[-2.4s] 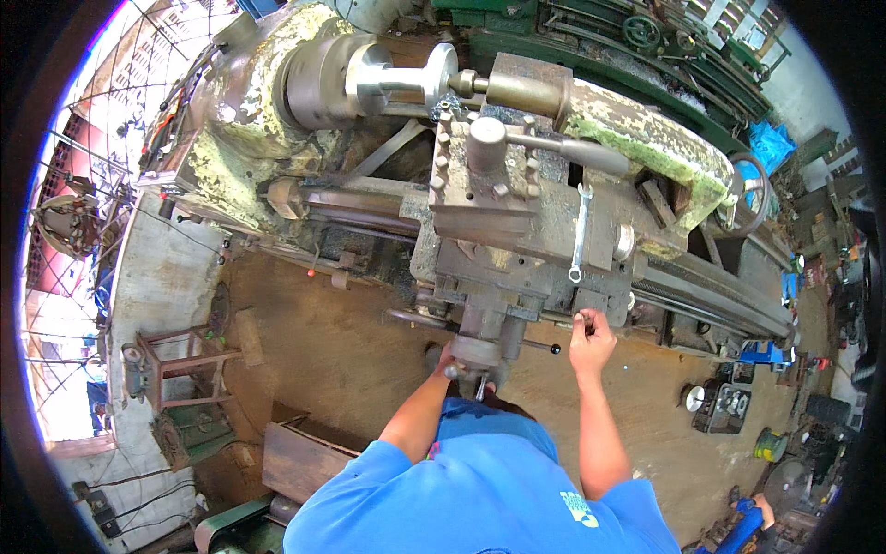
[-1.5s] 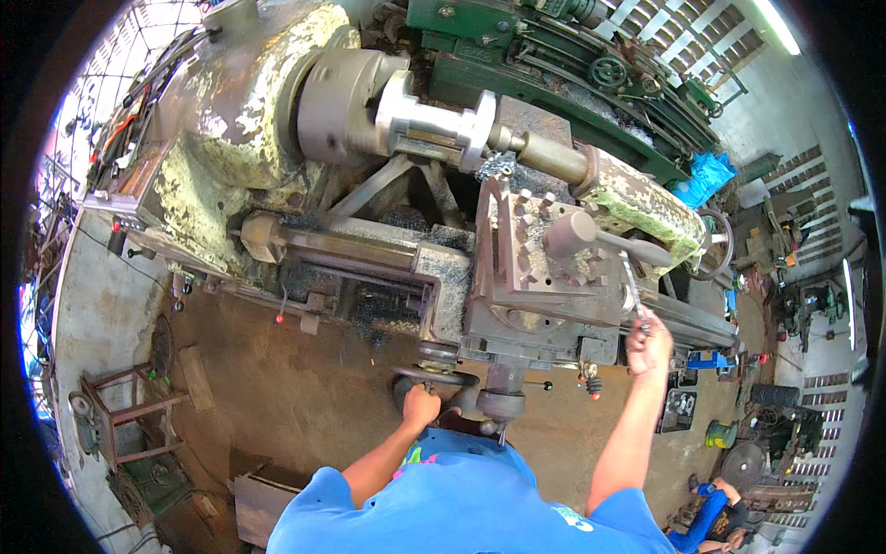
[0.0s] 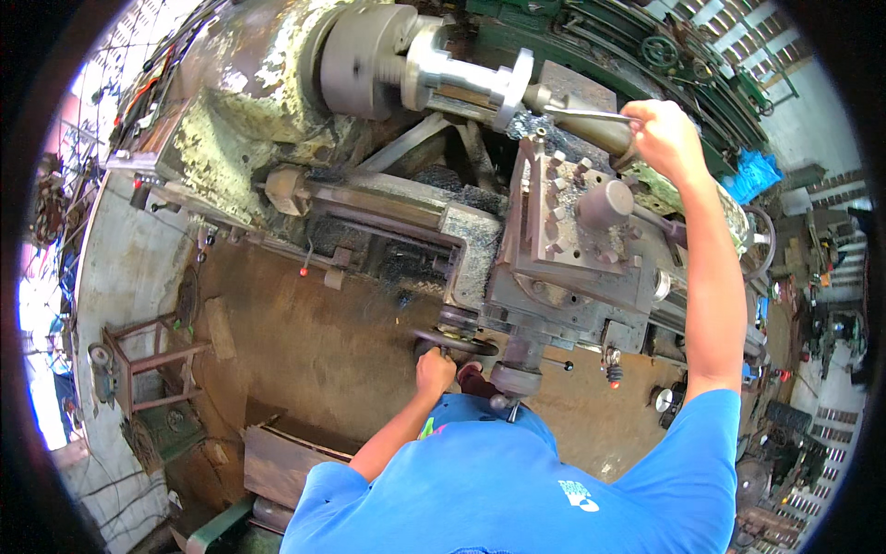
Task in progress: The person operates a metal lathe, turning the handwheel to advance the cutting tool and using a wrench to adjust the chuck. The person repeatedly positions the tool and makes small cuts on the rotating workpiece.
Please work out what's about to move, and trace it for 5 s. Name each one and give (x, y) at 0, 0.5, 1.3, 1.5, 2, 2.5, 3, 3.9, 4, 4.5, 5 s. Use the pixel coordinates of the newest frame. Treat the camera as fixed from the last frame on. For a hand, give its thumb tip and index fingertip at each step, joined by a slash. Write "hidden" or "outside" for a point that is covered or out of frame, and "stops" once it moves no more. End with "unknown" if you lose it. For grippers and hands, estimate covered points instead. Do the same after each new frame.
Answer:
silver combination wrench: (590, 115) (594, 117) (560, 122) (567, 112) (550, 123) (578, 124) (584, 123) (539, 126) (539, 125) (561, 120) (559, 126)
right hand: (634, 124)/(627, 115) (640, 126)/(627, 115) (600, 125)/(591, 120) (612, 121)/(603, 114) (578, 122)/(575, 121) (618, 128)/(610, 126) (627, 126)/(616, 124) (579, 128)/(579, 128) (578, 127)/(576, 125) (603, 124)/(595, 121) (597, 119)/(593, 120)

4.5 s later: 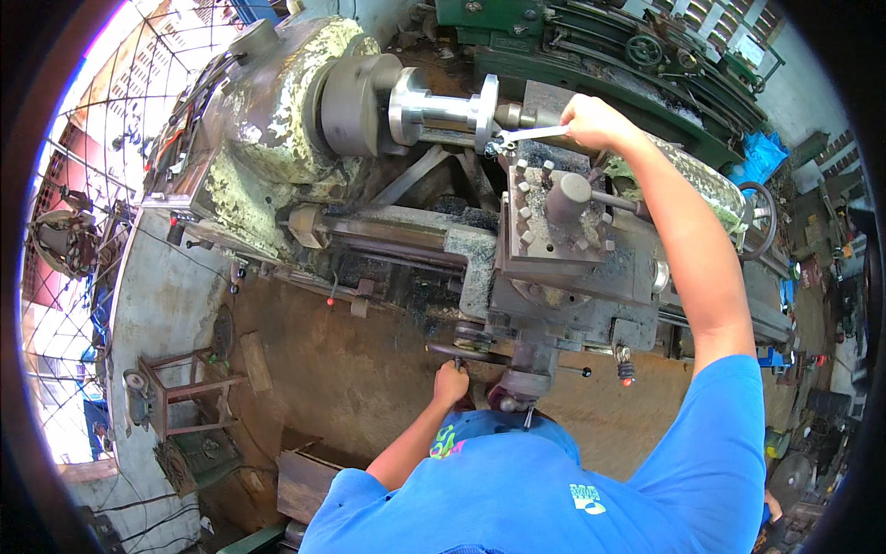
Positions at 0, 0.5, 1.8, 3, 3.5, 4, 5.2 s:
silver combination wrench: (537, 133) (537, 139) (557, 138) (548, 151) (544, 125) (542, 129) (530, 129)
right hand: (570, 128)/(564, 128) (565, 125)/(563, 127) (585, 130)/(585, 135) (569, 149)/(570, 149) (563, 122)/(561, 121) (575, 123)/(571, 126) (565, 120)/(558, 121)

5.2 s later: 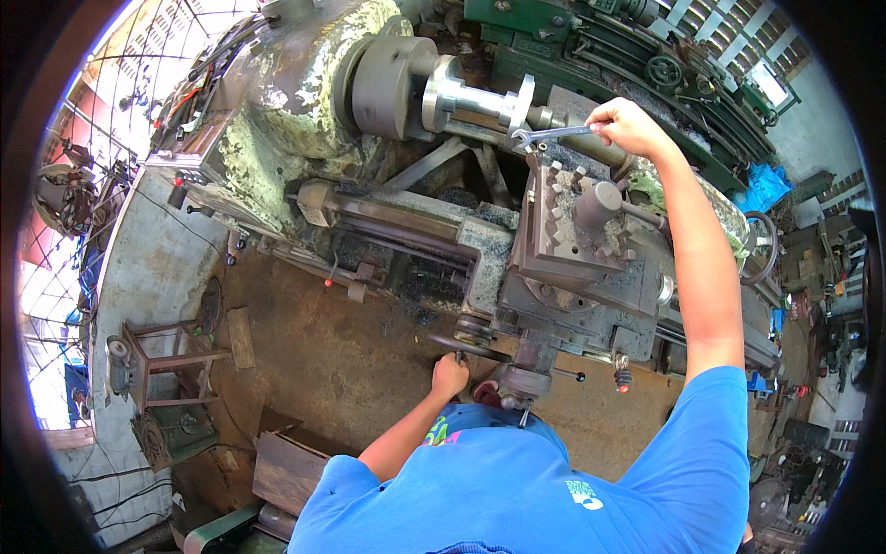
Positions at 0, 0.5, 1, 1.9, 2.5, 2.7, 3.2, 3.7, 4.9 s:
silver combination wrench: (556, 133) (577, 119) (581, 159) (595, 124) (636, 288) stops
left hand: (462, 362)/(459, 363) (464, 363)/(461, 362) (463, 362)/(459, 364) (464, 361)/(461, 361) (440, 355)/(421, 329) (435, 354)/(420, 328) (433, 346)/(432, 341) (422, 340)/(430, 341) (436, 336)/(435, 341)
right hand: (595, 130)/(588, 129) (611, 118)/(605, 115) (597, 150)/(591, 147) (634, 126)/(626, 124) (629, 320)/(621, 323) (616, 320)/(617, 319) (606, 349)/(611, 347) (515, 405)/(541, 385) (520, 394)/(531, 370)

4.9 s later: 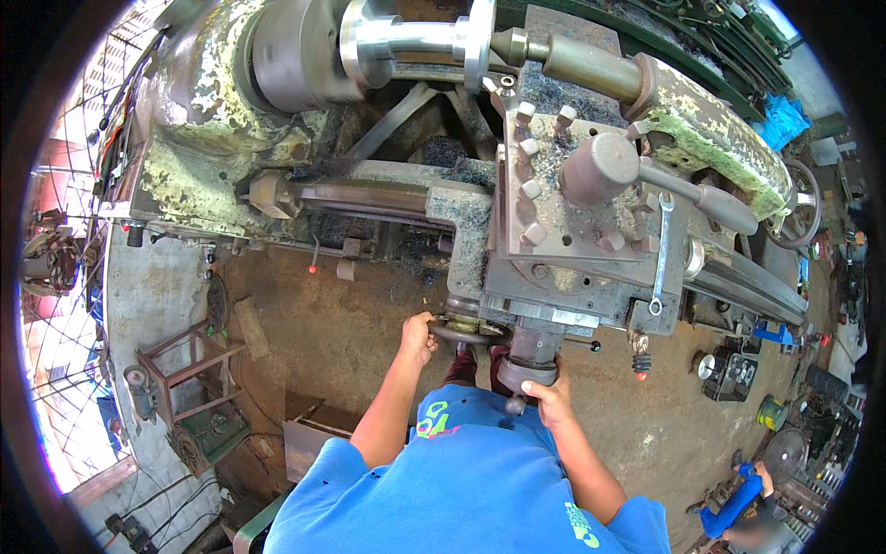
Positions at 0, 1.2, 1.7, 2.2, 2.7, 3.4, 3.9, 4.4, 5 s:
large carriage handwheel: (468, 330) (464, 329) (462, 328) (459, 325) (466, 322) (468, 311) (468, 318) stops
red-tipped feed lever: (641, 361) (641, 361) (641, 361) (641, 362) (698, 405) (650, 382) (660, 386) (653, 382) (656, 379)
left hand: (431, 315)/(430, 321) (438, 317)/(427, 317) (434, 316)/(425, 317) (435, 312)/(410, 315) (441, 308)/(406, 308) (442, 295)/(422, 297) (456, 304)/(409, 306) (478, 325)/(416, 304) (476, 324)/(414, 305)
right hand: (525, 386)/(539, 350) (596, 341)/(587, 346) (595, 341)/(592, 341) (609, 330)/(604, 332) (645, 324)/(647, 323) (646, 308)/(651, 312) stops

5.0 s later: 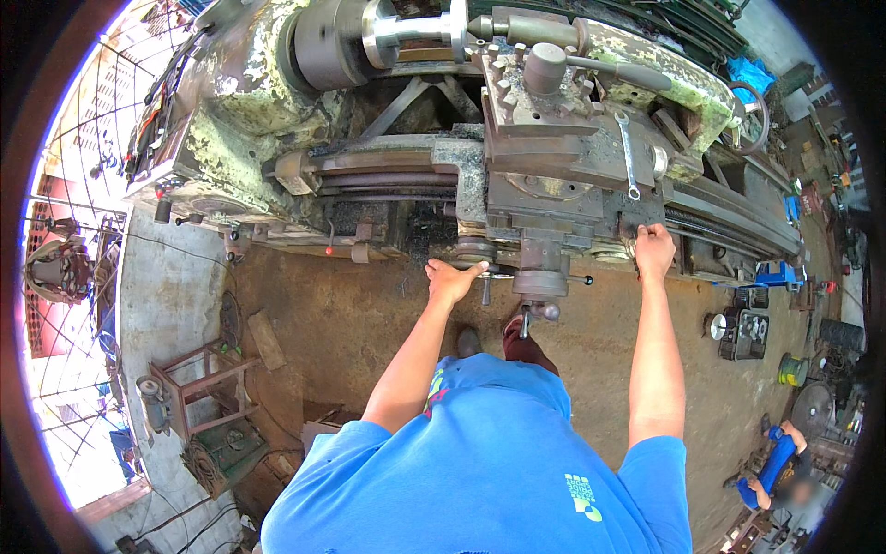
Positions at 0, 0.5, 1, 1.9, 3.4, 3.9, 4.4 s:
left hand: (486, 266)/(428, 262) (483, 266)/(429, 263) (463, 281)/(426, 271) (455, 253)/(424, 267) stops

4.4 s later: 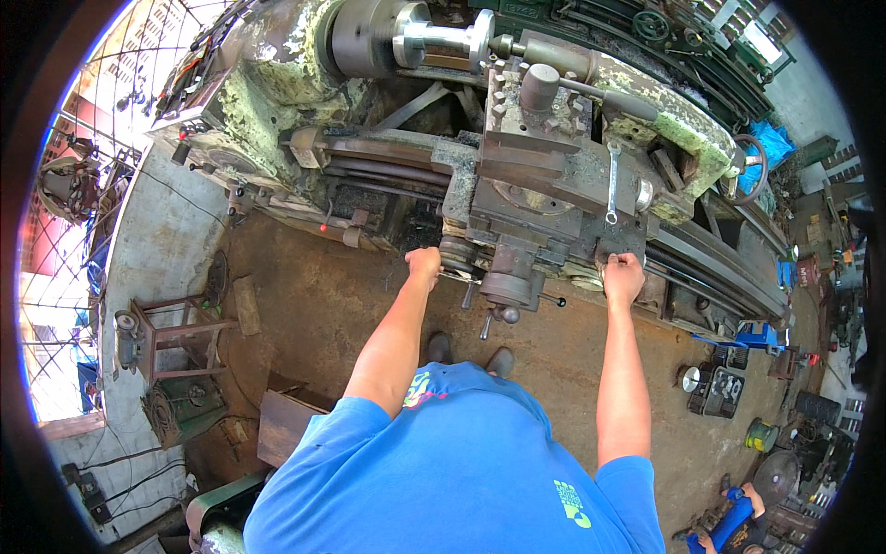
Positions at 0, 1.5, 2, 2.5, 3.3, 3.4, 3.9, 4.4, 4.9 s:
left hand: (434, 253)/(423, 256) (444, 239)/(419, 255) (435, 252)/(402, 256) (440, 251)/(406, 259) (437, 252)/(407, 257) (437, 251)/(412, 256) (437, 250)/(429, 255) (435, 251)/(422, 254) (434, 250)/(429, 256)

